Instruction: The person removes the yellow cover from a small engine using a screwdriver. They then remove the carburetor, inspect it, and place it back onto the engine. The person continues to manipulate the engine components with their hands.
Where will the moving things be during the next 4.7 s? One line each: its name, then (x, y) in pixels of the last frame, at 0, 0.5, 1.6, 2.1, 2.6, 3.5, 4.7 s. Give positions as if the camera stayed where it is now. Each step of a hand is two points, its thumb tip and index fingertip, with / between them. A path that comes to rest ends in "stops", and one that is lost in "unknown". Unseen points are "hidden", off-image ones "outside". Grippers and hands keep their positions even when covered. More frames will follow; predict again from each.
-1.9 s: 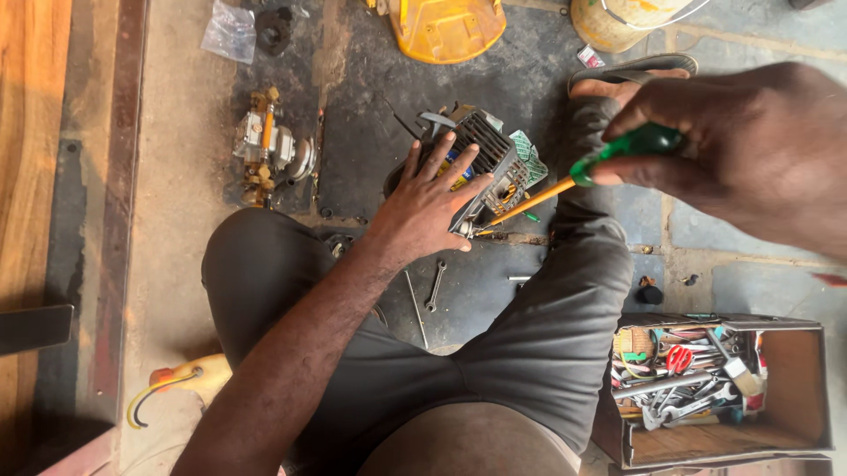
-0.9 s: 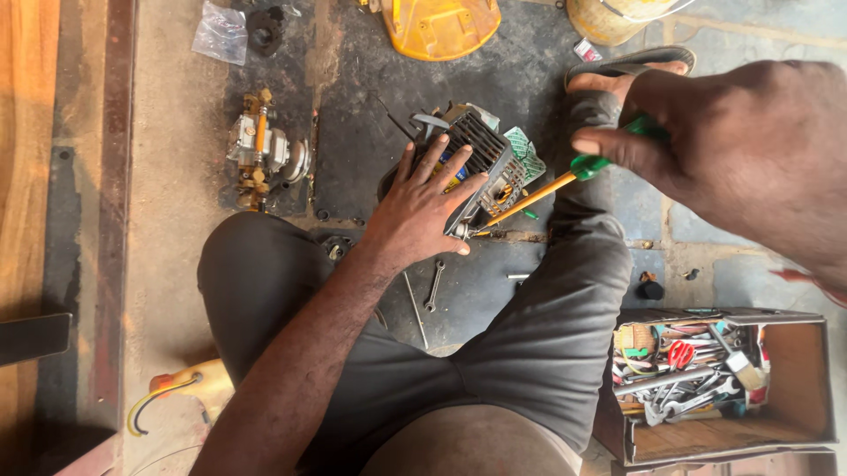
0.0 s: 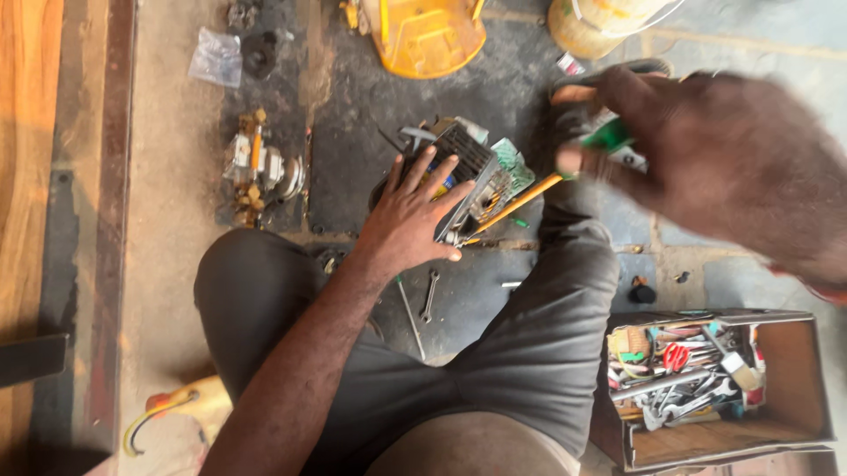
green-handled screwdriver with yellow shaft: (559, 176) (551, 182) (546, 186) (548, 187) (545, 186) (551, 187) (542, 191)
right hand: (581, 169)/(595, 99) (570, 182)/(567, 131) (573, 170)/(593, 111) (581, 170)/(599, 128) (569, 173)/(591, 120) (575, 182)/(583, 114) (546, 168)/(595, 143)

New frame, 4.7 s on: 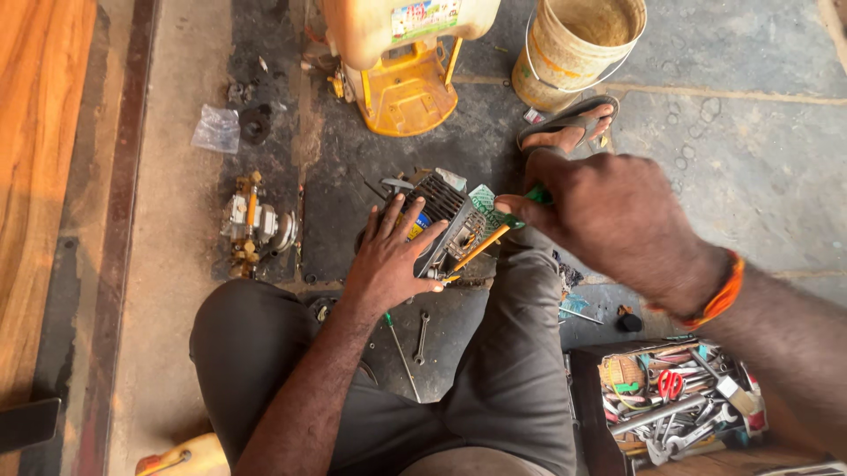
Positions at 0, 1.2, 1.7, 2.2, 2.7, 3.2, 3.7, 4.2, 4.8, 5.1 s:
green-handled screwdriver with yellow shaft: (503, 229) (509, 230) (484, 245) (498, 231) (480, 233) (475, 239) (490, 237) (617, 324) hidden hidden
left hand: (438, 293)/(442, 220) (464, 302)/(433, 279) (460, 284)/(440, 277) (457, 281)/(439, 274) (457, 286)/(438, 278) (456, 281)/(434, 274) (454, 277)/(435, 273) (452, 272)/(433, 262) (413, 250)/(393, 231) (430, 224)/(369, 189)
right hand: (503, 209)/(542, 186) (553, 196)/(506, 212) (554, 216)/(560, 253) (554, 181)/(529, 215) (562, 196)/(553, 245) (519, 207)/(528, 240) (553, 198)/(513, 222) (655, 226)/(646, 241) (558, 289)/(553, 303) (527, 283)/(545, 281)

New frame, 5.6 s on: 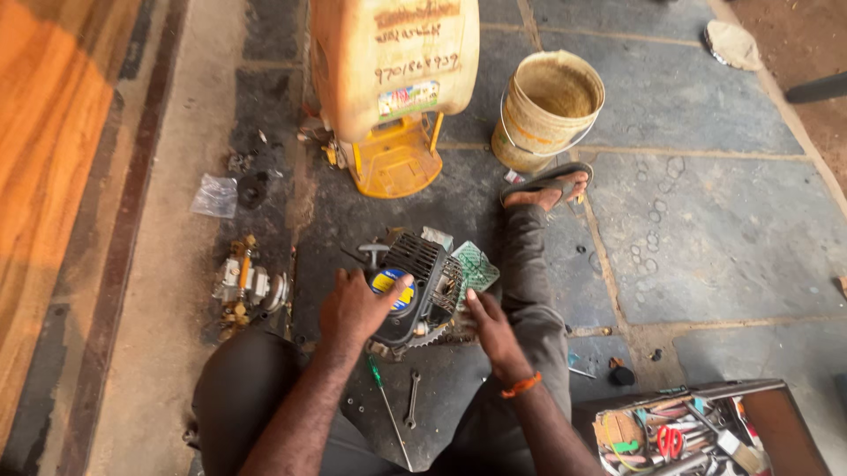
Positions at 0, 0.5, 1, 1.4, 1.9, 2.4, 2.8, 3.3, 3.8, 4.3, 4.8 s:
left hand: (409, 280)/(356, 273) (363, 267)/(351, 302) (304, 273)/(339, 308) (313, 234)/(309, 248) (332, 240)/(332, 259) (375, 250)/(342, 237) (413, 282)/(363, 246) (406, 282)/(362, 249) (399, 276)/(358, 242) (402, 270)/(361, 242) (390, 274)/(352, 256)
right hand: (470, 291)/(462, 293) (482, 265)/(475, 271) (467, 257)/(468, 265) (447, 287)/(461, 291) (425, 282)/(437, 291) (452, 256)/(434, 260) (439, 256)/(423, 257) (455, 251)/(443, 254) (473, 268)/(474, 263) (647, 322)/(624, 311) (675, 337)/(633, 325)

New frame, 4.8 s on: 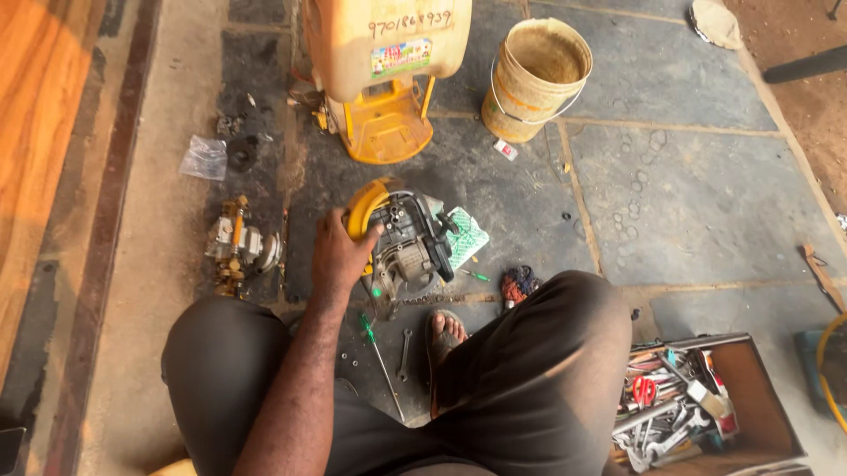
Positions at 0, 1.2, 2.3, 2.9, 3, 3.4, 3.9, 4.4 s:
small engine with black and yellow covers: (400, 245) (394, 239) (388, 232) stops
small metal carburetor: hidden hidden (279, 397) (287, 392) (288, 390) (245, 362) (134, 291) (375, 277)
left hand: (383, 227)/(345, 209) (369, 209)/(340, 203) (279, 407)/(261, 410) (312, 399)/(275, 381) (309, 394)/(276, 375) (269, 386)/(251, 378) (138, 303)/(150, 283) (363, 282)/(371, 249)
right hand: (650, 278)/(612, 271) (621, 268)/(583, 271) unknown

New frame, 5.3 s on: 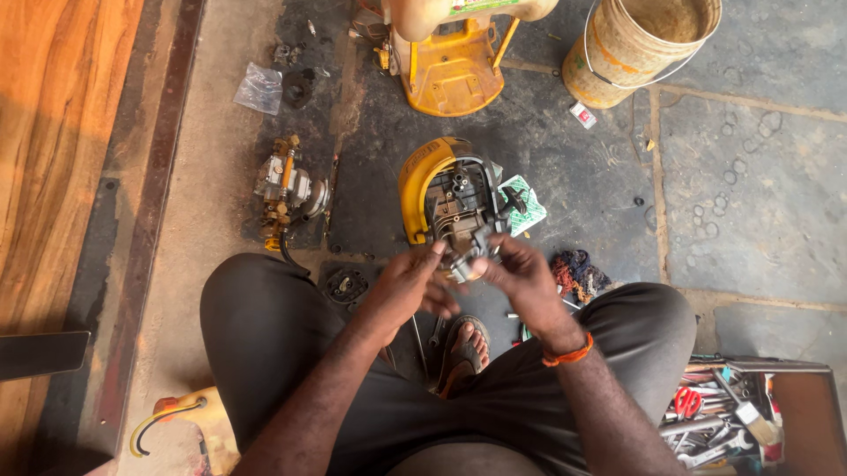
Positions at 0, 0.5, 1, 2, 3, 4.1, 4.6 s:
small metal carburetor: (466, 254) (481, 251) (496, 223) (458, 211) (456, 210) (467, 214) (465, 211)
left hand: (435, 244)/(451, 261) (419, 237)/(417, 226) (421, 232)/(418, 220) (442, 216)/(436, 200) (445, 215)/(436, 195) (453, 217)/(446, 200) (454, 215)/(450, 197)
right hand: (476, 268)/(470, 250) (473, 276)/(481, 236) (495, 236)/(505, 213) (470, 220)/(474, 200) (468, 222)/(471, 201) (476, 224)/(480, 207) (479, 223)/(480, 205)

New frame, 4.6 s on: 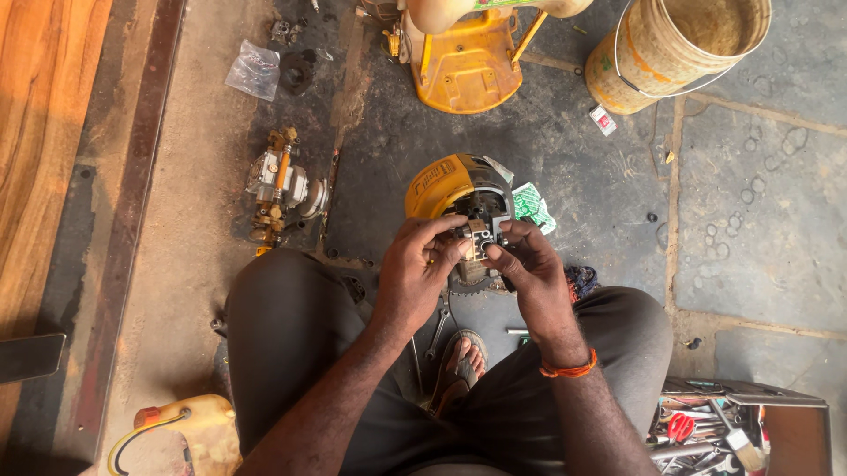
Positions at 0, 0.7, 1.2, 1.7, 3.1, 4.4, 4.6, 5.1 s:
left hand: (467, 246)/(463, 223) (468, 247)/(462, 225) (466, 242)/(458, 221) (466, 242)/(459, 220) (469, 244)/(452, 212) (453, 228)/(440, 209) (439, 220)/(424, 199) (417, 197)/(406, 181)
right hand: (493, 253)/(495, 231) (492, 256)/(496, 232) (491, 252)/(493, 226) (496, 250)/(495, 221) (490, 244)/(489, 220) (575, 216)/(559, 211) (597, 219)/(585, 216) (528, 221)/(522, 220)

